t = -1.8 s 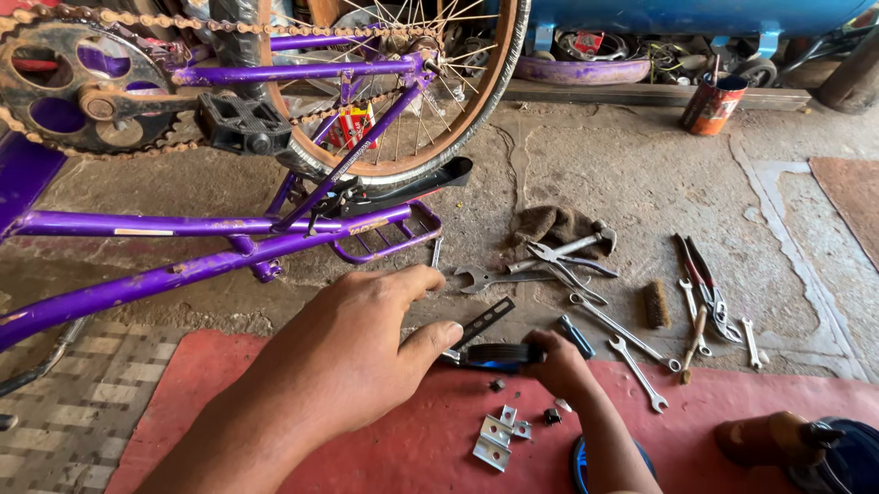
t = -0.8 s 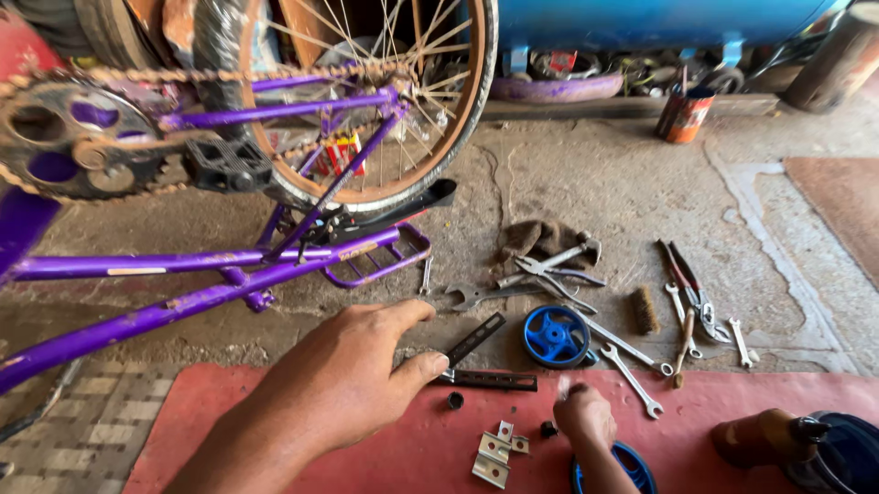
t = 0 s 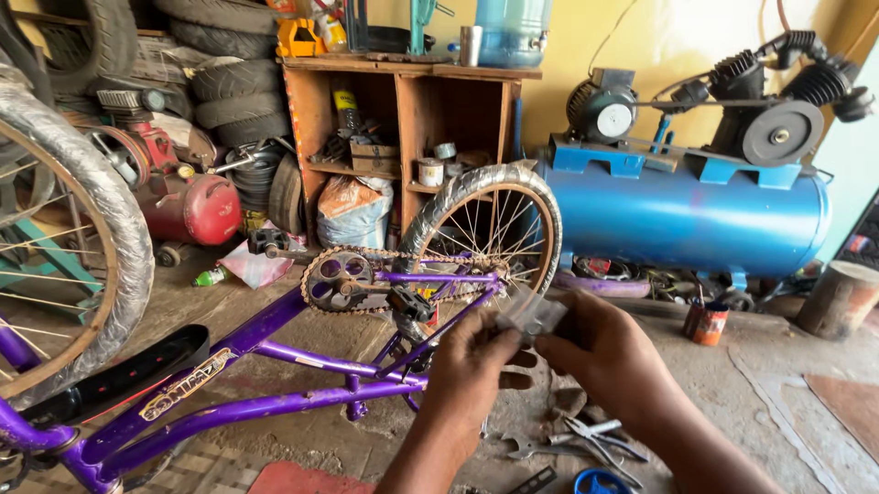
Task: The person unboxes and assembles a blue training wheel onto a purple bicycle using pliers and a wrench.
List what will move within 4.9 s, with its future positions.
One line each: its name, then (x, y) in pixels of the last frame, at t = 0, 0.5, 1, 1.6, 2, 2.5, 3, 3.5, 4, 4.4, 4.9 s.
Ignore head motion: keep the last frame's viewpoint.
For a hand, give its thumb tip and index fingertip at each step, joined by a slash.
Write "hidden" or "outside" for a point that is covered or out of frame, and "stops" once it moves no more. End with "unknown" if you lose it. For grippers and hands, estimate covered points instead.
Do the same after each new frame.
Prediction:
small clear plastic packet: (529, 316) (544, 312) (528, 320) (572, 344) outside outside outside outside outside outside outside
left hand: (519, 333)/(523, 334) (523, 322)/(530, 324) (519, 339)/(520, 330) (574, 354)/(568, 373) (877, 468)/(872, 463) outside outside outside outside outside outside
right hand: (538, 341)/(532, 308) (540, 329)/(533, 325) (530, 340)/(520, 322) (595, 313)/(592, 288) outside outside outside outside outside outside outside

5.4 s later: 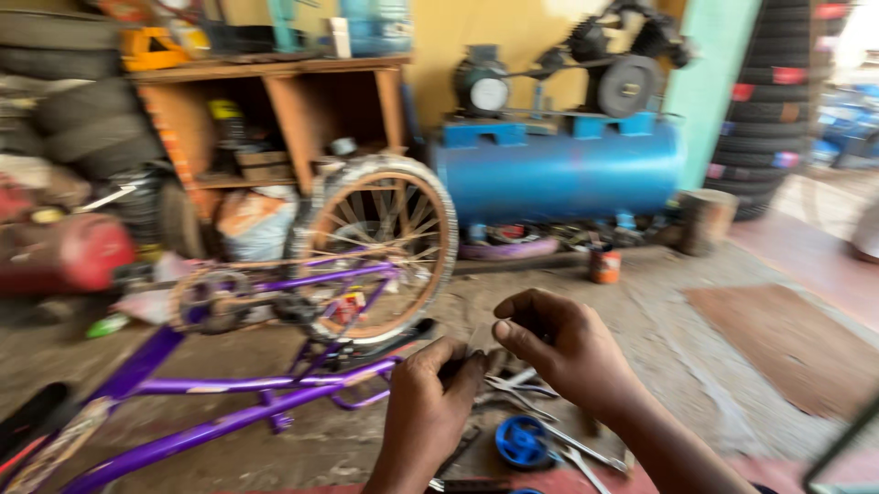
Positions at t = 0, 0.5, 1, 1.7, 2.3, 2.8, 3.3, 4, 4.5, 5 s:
small clear plastic packet: (479, 343) (425, 332) (424, 326) (410, 321) (409, 321) (355, 313) (402, 330) (403, 339) (477, 298) (474, 280)
black metal training wheel bracket: hidden hidden hidden hidden hidden hidden (421, 445) (421, 445) (421, 445) (405, 453)
left hand: (480, 362)/(476, 365) (407, 332)/(411, 333) (409, 324)/(412, 326) (397, 324)/(395, 330) (395, 329)/(396, 330) (354, 314)/(365, 315) (398, 329)/(395, 337) (389, 329)/(391, 346) (376, 322)/(375, 336) (386, 326)/(377, 336)
right hand: (502, 328)/(506, 316) (425, 321)/(423, 326) (417, 315)/(416, 327) (400, 319)/(397, 335) (397, 320)/(394, 334) (428, 305)/(422, 300) (415, 322)/(397, 341) (413, 321)/(394, 338) (500, 285)/(487, 296) (410, 435)/(417, 432)

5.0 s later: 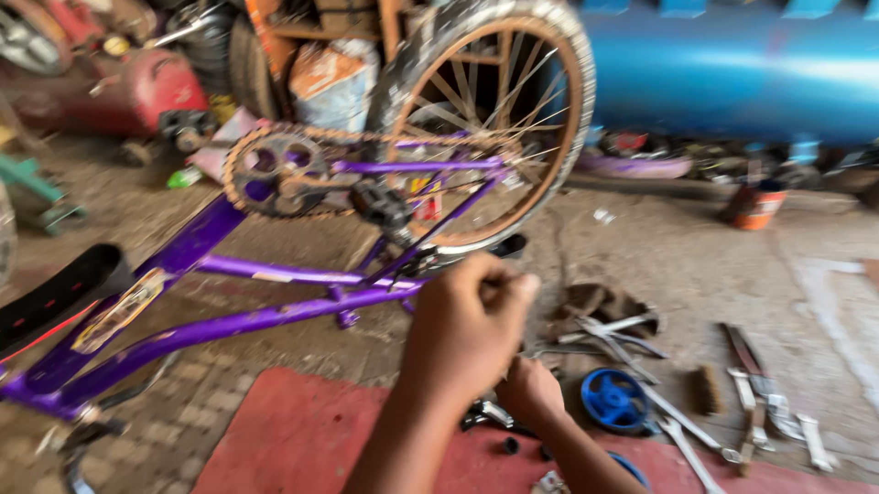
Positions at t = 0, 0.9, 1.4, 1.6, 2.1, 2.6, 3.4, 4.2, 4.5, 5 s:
blue training wheel: (614, 401) (614, 401) (614, 401) (619, 386) (625, 214) (511, 110) (567, 172) (426, 214) (449, 217) (530, 215)
black metal training wheel bracket: (505, 420) (519, 266) (525, 319) (507, 333) (536, 384) hidden hidden hidden hidden (354, 349)
left hand: (535, 276)/(514, 284) (494, 307)/(472, 267) (492, 294)/(479, 278) (479, 299)/(466, 287) (459, 269)/(452, 260) (391, 242)/(423, 262) (433, 271)/(418, 191) (399, 239)/(412, 247) (432, 248)/(432, 261) (437, 296)/(409, 236)
right hand: (496, 377)/(503, 373) (512, 275)/(511, 291) (648, 400)/(652, 444) (629, 403)/(628, 425) (596, 275)/(618, 268) (564, 256)/(614, 194) (516, 208)/(512, 260) (602, 179)/(532, 215) (534, 200)/(511, 243) (500, 277)/(499, 281)

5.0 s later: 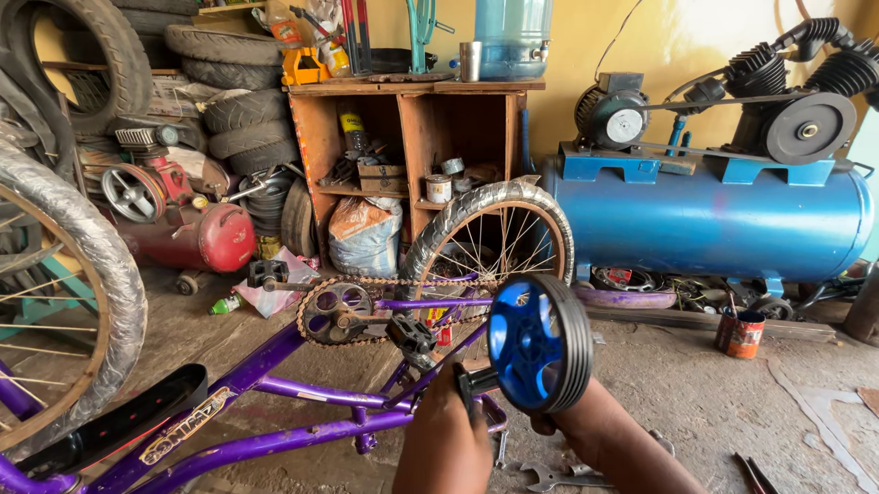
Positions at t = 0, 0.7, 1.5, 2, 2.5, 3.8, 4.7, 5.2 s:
blue training wheel: (537, 343) (508, 370) (469, 367) (468, 368) (469, 371) stops
black metal training wheel bracket: (474, 398) (473, 432) (471, 477) (473, 483) outside outside outside (480, 493)
small metal washer: hidden hidden (585, 359) (543, 361) (494, 364) (478, 367) stops
left hand: (474, 401)/(452, 355) (495, 418)/(451, 343) (446, 358)/(455, 358) stops
right hand: (518, 388)/(517, 392) (516, 406)/(516, 381) (581, 325)/(567, 321) (571, 325)/(553, 325) (500, 365)/(496, 359) (555, 329)/(545, 319) (576, 328)/(561, 316) (583, 329)/(567, 313)

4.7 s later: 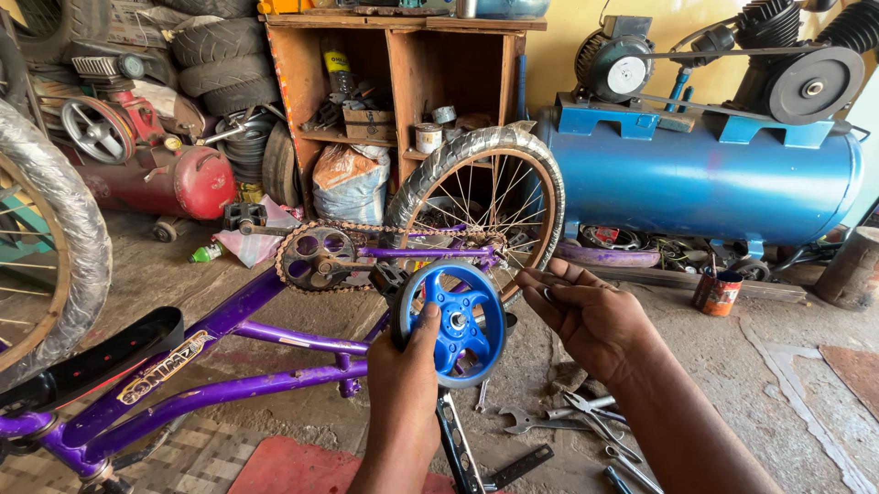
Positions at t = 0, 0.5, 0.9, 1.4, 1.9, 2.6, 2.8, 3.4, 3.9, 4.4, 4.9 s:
blue training wheel: (452, 322) (453, 324) (451, 320) (467, 301) (463, 308) (442, 309) (429, 312) (450, 326) (443, 339) (422, 356) (401, 352)
black metal training wheel bracket: (455, 439) (455, 438) (452, 420) (471, 363) (465, 386) (456, 417) (454, 426) (465, 437) (496, 406) hidden hidden
dark-handled combination pliers: (593, 413) (593, 413) (593, 413) (593, 413) (593, 413) (593, 413) (593, 413) (593, 413) (593, 413) (586, 402) (593, 368)
small metal washer: (457, 320) (458, 322) (457, 317) hidden hidden (454, 310) (434, 308) (459, 327) (459, 343) (435, 354) (412, 364)
left hand: (432, 308)/(439, 312) (432, 309)/(443, 315) (433, 306)/(443, 311) (465, 310)/(449, 301) (468, 312)/(448, 303) (431, 302)/(429, 310) (413, 303)/(419, 303) (446, 325)/(443, 314) (435, 332)/(424, 324) (420, 326)/(406, 320) (413, 318)/(398, 310)
right hand: (560, 280)/(546, 267) (567, 281)/(552, 265) (570, 256)/(551, 259) (519, 292)/(517, 284) (492, 308)/(499, 293) (491, 299)/(487, 303) (513, 295)/(512, 311) (667, 335)/(657, 340) (626, 429)/(645, 416) (601, 442)/(612, 416) (593, 400)/(597, 397)

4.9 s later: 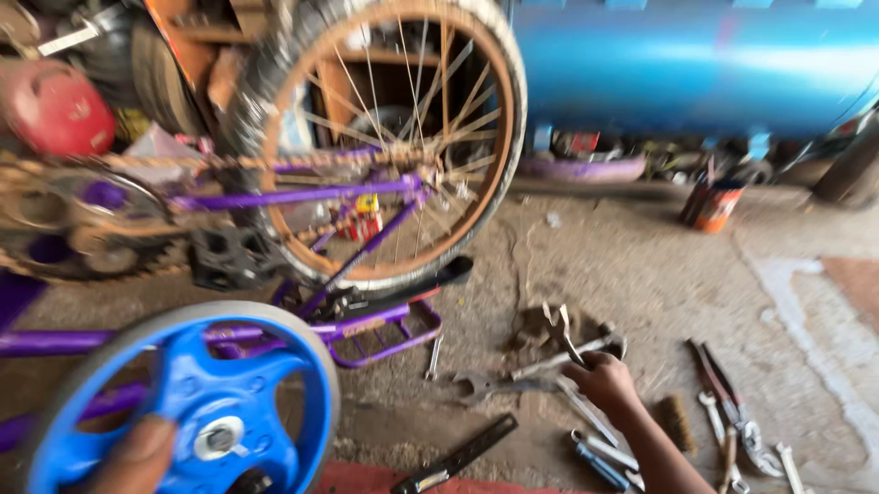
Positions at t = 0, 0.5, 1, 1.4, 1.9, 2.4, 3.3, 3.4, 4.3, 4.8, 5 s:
blue training wheel: (192, 419) (127, 428) (94, 431) outside outside outside outside outside outside outside outside
dark-handled combination pliers: (567, 339) hidden hidden outside hidden outside outside hidden hidden hidden hidden
small metal washer: (218, 438) (152, 421) (113, 422) hidden hidden hidden hidden hidden hidden hidden hidden
left hand: (211, 351)/(202, 327) (46, 427)/(71, 352) outside/(71, 371) outside outside outside outside outside outside outside outside
right hand: (568, 367)/(573, 361) (719, 178)/(741, 147) (754, 82)/(863, 37) (448, 431)/(439, 379) outside/(323, 414) outside/(329, 426) outside/(323, 432) outside/(322, 451) outside/(294, 483) outside outside

